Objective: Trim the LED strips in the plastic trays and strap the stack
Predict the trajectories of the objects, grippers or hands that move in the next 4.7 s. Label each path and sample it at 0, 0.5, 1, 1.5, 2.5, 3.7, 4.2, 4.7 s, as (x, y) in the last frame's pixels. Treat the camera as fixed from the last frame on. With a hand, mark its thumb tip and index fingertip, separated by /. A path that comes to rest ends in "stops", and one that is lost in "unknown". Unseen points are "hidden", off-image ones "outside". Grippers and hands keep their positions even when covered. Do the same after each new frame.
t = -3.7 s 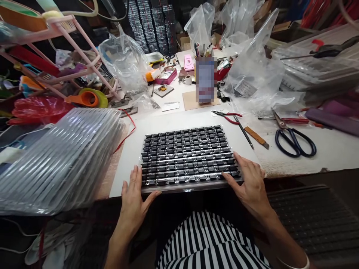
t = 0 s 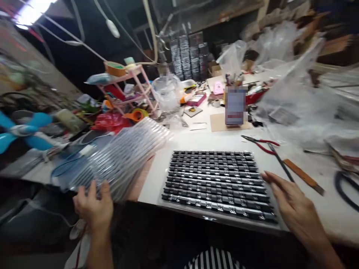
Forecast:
clear tray of black LED strips: (216, 183) (216, 183) (216, 183) (216, 183) (210, 185) (216, 198) (250, 213) outside
clear ribbed plastic tray lid: (123, 157) (136, 156) (177, 142) (212, 185) (211, 183) (220, 199) (258, 215) outside
left hand: (102, 184)/(93, 181) (99, 190)/(122, 182) (133, 186)/(136, 175) (158, 185)/(161, 177) (169, 168)/(169, 160) unknown

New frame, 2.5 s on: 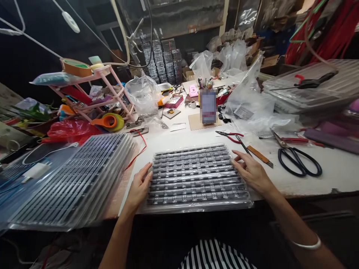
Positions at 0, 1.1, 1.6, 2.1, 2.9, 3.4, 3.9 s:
clear tray of black LED strips: (195, 179) (201, 189) (229, 195) outside (351, 261) (341, 256) hidden
clear ribbed plastic tray lid: (195, 176) (207, 189) (238, 196) outside (355, 260) (341, 254) hidden
right hand: (232, 160)/(231, 151) (251, 199)/(250, 182) (312, 239)/(289, 221) unknown

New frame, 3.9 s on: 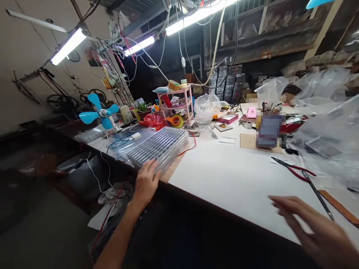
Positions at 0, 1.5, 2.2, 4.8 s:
clear tray of black LED strips: (159, 146) (210, 161) (233, 181) (238, 181)
clear ribbed plastic tray lid: (159, 143) (211, 159) (233, 179) hidden
left hand: (162, 171)/(161, 163) (169, 147)/(171, 149) (195, 165)/(195, 160) (195, 189)/(201, 186)
right hand: (266, 211)/(256, 198) (261, 162)/(260, 169) (285, 196)/(288, 194) unknown

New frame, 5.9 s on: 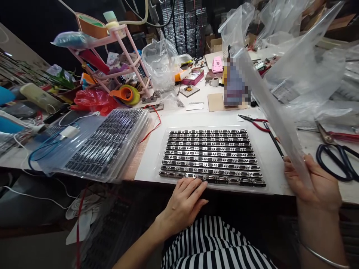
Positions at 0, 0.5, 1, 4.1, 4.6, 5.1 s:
clear ribbed plastic tray lid: (270, 116) (272, 104) (262, 103) (318, 149) (260, 148) (218, 147)
left hand: (204, 199)/(209, 183) (239, 209)/(243, 193) (251, 206)/(255, 193) (162, 152)/(163, 146) (160, 153)/(163, 145) (142, 147)/(156, 143)
right hand: (303, 159)/(298, 153) (304, 157)/(305, 152) (303, 156)/(307, 151) (347, 207)/outside unknown

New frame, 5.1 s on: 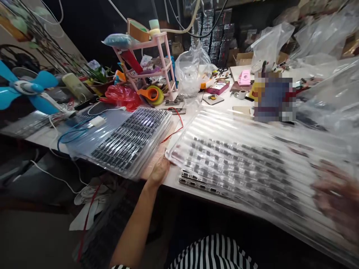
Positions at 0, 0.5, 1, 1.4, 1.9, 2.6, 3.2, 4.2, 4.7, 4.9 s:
clear tray of black LED strips: (236, 173) (236, 173) (230, 173) (234, 181) (234, 205) (239, 174) (235, 173) (240, 163) stops
clear ribbed plastic tray lid: (252, 164) (241, 172) (229, 171) (233, 178) (233, 202) hidden hidden hidden hidden hidden
clear ribbed plastic tray lid: hidden hidden hidden hidden hidden (239, 172) (236, 171) (168, 146) (134, 134) (145, 132)
left hand: (169, 149)/(179, 147) (183, 158)/(182, 148) (187, 163)/(189, 148) (182, 171)/(190, 159) (172, 191)/(179, 180) (185, 141)/(182, 152) (184, 160)/(183, 153) unknown
right hand: (338, 179)/(320, 167) (295, 165)/(294, 157) (292, 171)/(273, 154) (296, 174)/(278, 157) (306, 228)/(302, 204) (291, 162)/(297, 179) (284, 189)/(281, 171) (308, 183)/(300, 172) (289, 183)/(287, 163) (272, 193)/(284, 166)

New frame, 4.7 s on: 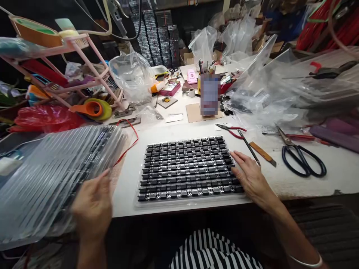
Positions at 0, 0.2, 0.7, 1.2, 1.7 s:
clear ribbed plastic tray lid: (48, 179) (64, 172) stops
left hand: (107, 183)/(107, 171) (141, 170)/(136, 155) (140, 173)/(137, 157) (141, 171)/(137, 157) (153, 159)/(147, 145)
right hand: (232, 169)/(229, 152) (224, 183)/(226, 156) (231, 170)/(227, 153) (227, 146)/(224, 147) (237, 138)/(235, 137)

